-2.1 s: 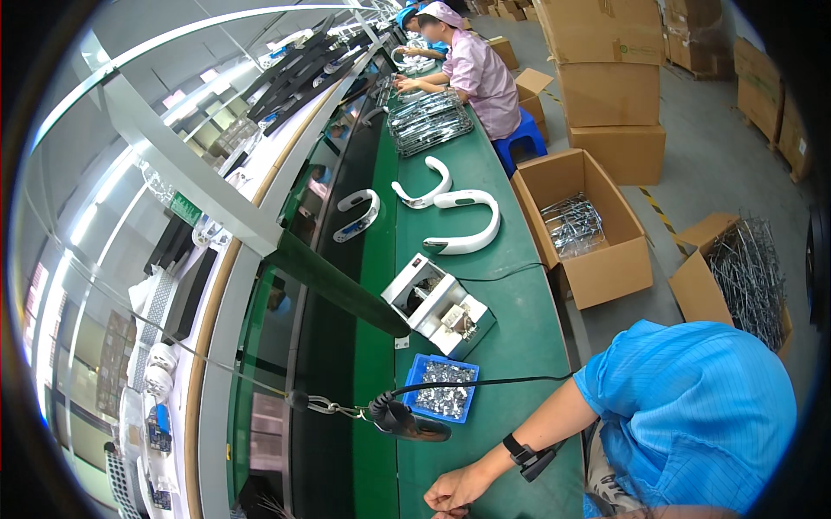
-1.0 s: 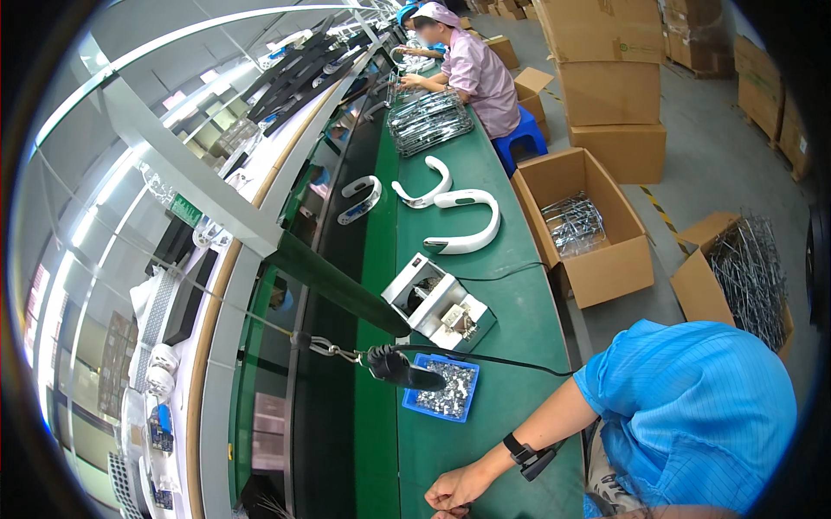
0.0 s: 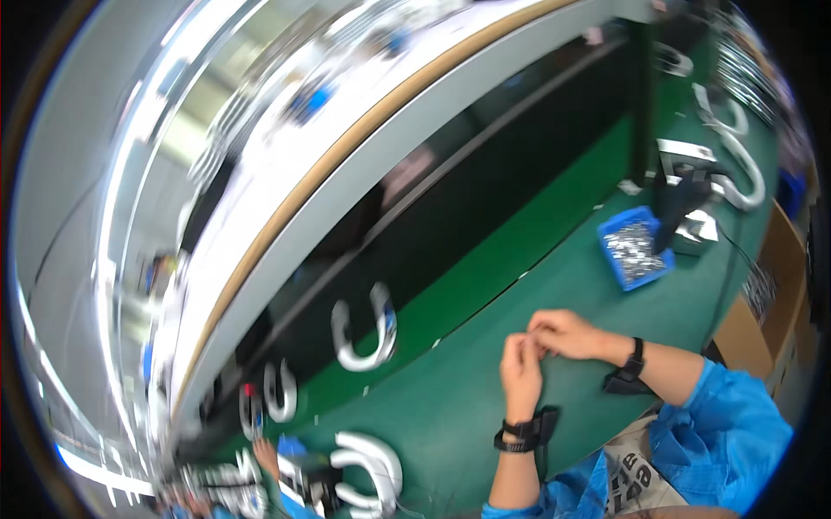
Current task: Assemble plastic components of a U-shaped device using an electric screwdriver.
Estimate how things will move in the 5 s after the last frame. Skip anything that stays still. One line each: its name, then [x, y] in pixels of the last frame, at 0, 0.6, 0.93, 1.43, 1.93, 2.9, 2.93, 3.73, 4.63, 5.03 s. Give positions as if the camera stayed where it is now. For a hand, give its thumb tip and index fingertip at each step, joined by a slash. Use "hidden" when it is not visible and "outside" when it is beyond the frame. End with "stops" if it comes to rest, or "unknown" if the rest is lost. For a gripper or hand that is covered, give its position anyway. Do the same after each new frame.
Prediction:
black electric screwdriver: [680, 208] [680, 208] [680, 208] [680, 208] [680, 208] [680, 208] [680, 208] [692, 196] [735, 182] [779, 224]
white U-shaped plastic device: [365, 361] [365, 361] [365, 361] [376, 304] [503, 363] [609, 354] [614, 353] [723, 334] [788, 276] [776, 296]
small metal clip: hidden [525, 338] [519, 343] [519, 339] [546, 328] [565, 345] [564, 345] hidden hidden hidden
left hand: [530, 338]/[535, 342] [521, 338]/[527, 341] [375, 363]/[387, 363] [368, 303]/[379, 298] [463, 329]/[461, 309] [549, 330]/[532, 300] [552, 335]/[531, 303] [541, 364]/[504, 331] [569, 349]/[559, 323] [579, 345]/[566, 319]
right hand: [534, 333]/[532, 339] [531, 333]/[533, 336] [526, 338]/[528, 341] [524, 336]/[527, 340] [556, 319]/[557, 323] [570, 347]/[581, 342] [570, 347]/[581, 342] [645, 218]/[646, 178] [724, 170]/[678, 185] [769, 195]/[692, 212]

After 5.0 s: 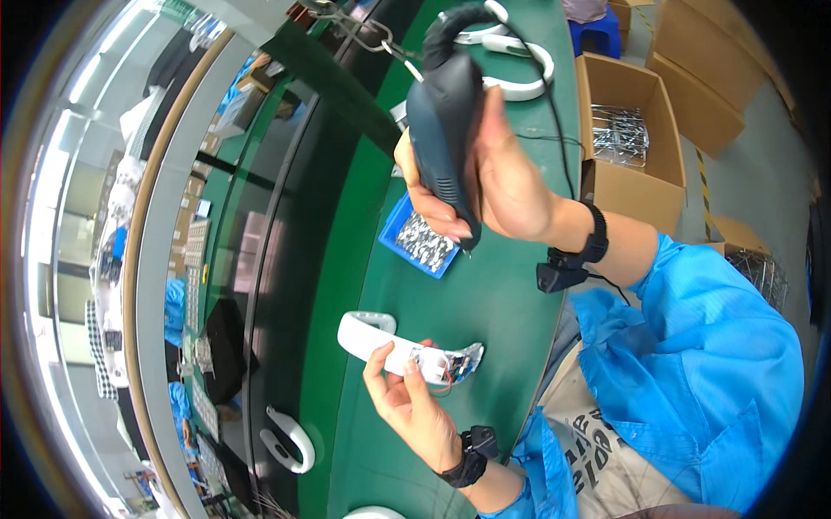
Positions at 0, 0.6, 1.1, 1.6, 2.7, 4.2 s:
black electric screwdriver: [445, 143] [298, 322] [286, 336] [286, 375] [470, 126] [352, 384]
white U-shaped plastic device: [393, 352] [427, 363] [436, 366] hidden [397, 341] hidden
left hand: [408, 360]/[384, 342] [410, 361]/[378, 341] [411, 360]/[382, 341] [413, 360]/[395, 349] [423, 346]/[387, 324] [432, 341]/[429, 345]
right hand: [507, 74]/[405, 182] [338, 282]/[325, 384] [314, 325]/[336, 392] [327, 379]/[349, 400] [498, 84]/[446, 139] [424, 365]/[363, 393]

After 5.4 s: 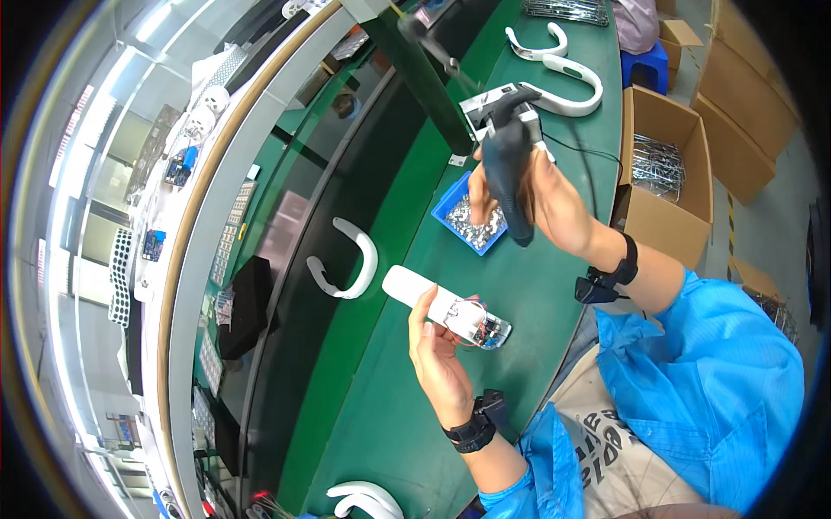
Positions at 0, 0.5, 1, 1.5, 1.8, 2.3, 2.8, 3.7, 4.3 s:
black electric screwdriver: [508, 175] [448, 169] stops
left hand: [435, 318]/[430, 288] [432, 315]/[427, 283] [454, 296]/[437, 280] [457, 301]/[425, 294] [467, 300]/[430, 292] [452, 313]/[428, 295] [452, 312]/[429, 293] [473, 313]/[420, 290] [474, 313]/[422, 291]
right hand: [544, 154]/[477, 164] [482, 346]/[476, 318] [491, 290]/[491, 296] [488, 328]/[493, 322] [492, 328]/[491, 319] [488, 322]/[476, 316] [489, 313]/[480, 302] [509, 311]/[487, 307] [502, 319]/[489, 311]

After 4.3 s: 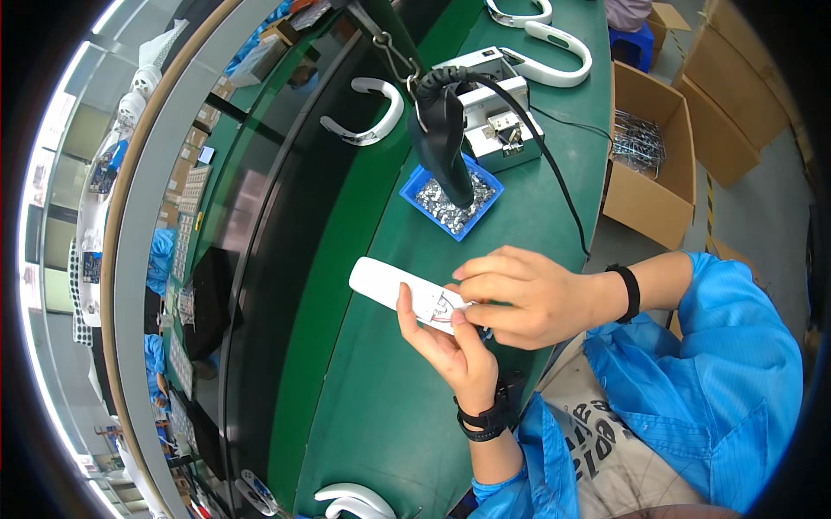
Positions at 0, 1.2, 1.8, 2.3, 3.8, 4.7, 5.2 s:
white U-shaped plastic device: [410, 292] [410, 298] [408, 304] [353, 316] [327, 243] stops
left hand: [458, 312]/[397, 290] [455, 321]/[391, 297] [438, 338]/[382, 299] [355, 323]/[359, 292] [422, 311]/[424, 295] [419, 312]/[422, 300] [415, 316]/[420, 307]
right hand: [491, 318]/[477, 311] [493, 328]/[482, 318] [503, 325]/[488, 322] [477, 282]/[464, 275] [456, 208]/[450, 203] [495, 192]/[496, 190] [477, 193]/[475, 191]

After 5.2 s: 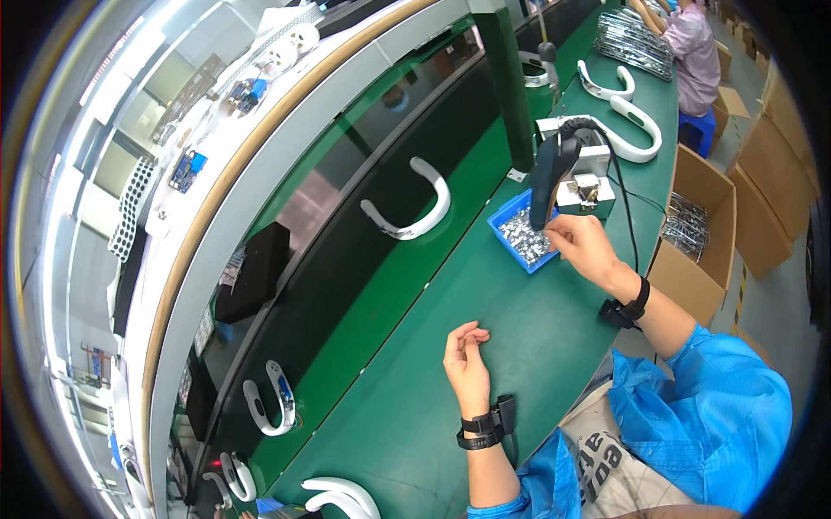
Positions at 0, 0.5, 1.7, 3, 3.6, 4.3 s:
white U-shaped plastic device: [273, 427] [273, 427] [271, 369] [473, 334] [471, 345] [484, 340]
left hand: [470, 331]/[477, 324] [435, 346]/[421, 332] [252, 386]/[254, 373] [480, 358]/[431, 340] [481, 373]/[447, 340] [491, 366]/[444, 337]
right hand: [551, 236]/[549, 234] [557, 229]/[555, 229] [532, 321]/[530, 320] [521, 385]/[515, 377] [514, 366]/[508, 360] [547, 230]/[560, 175]

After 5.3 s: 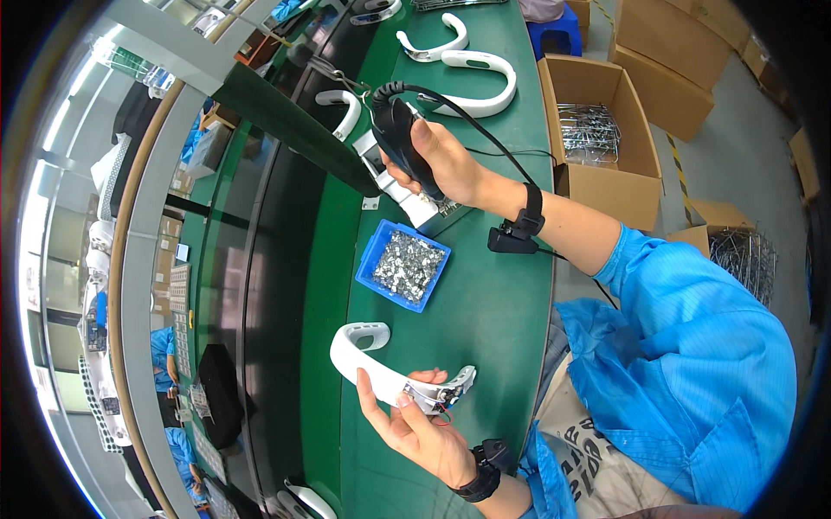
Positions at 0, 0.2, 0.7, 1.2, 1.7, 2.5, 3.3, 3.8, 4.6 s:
black electric screwdriver: [404, 145] [404, 146] [320, 436] [270, 485] [264, 476] [430, 156] [419, 156] [414, 173] [336, 437]
white U-shaped plastic device: [382, 379] [382, 379] [390, 367] [422, 390] [441, 396] [389, 374] [386, 370] [388, 369] [385, 360]
left hand: [401, 395]/[361, 371] [399, 394]/[362, 371] [405, 383]/[370, 359] [405, 385]/[377, 364] [408, 382]/[383, 363] [405, 388]/[368, 364] [409, 379]/[366, 362] [408, 377]/[366, 361] [423, 362]/[379, 343]
right hand: [428, 119]/[387, 164] [427, 111]/[394, 167] [477, 162]/[340, 349] [328, 344]/[320, 421] [313, 442]/[341, 443] [493, 87]/[399, 157] [454, 108]/[405, 167] [444, 109]/[406, 174] [501, 225]/[357, 393]

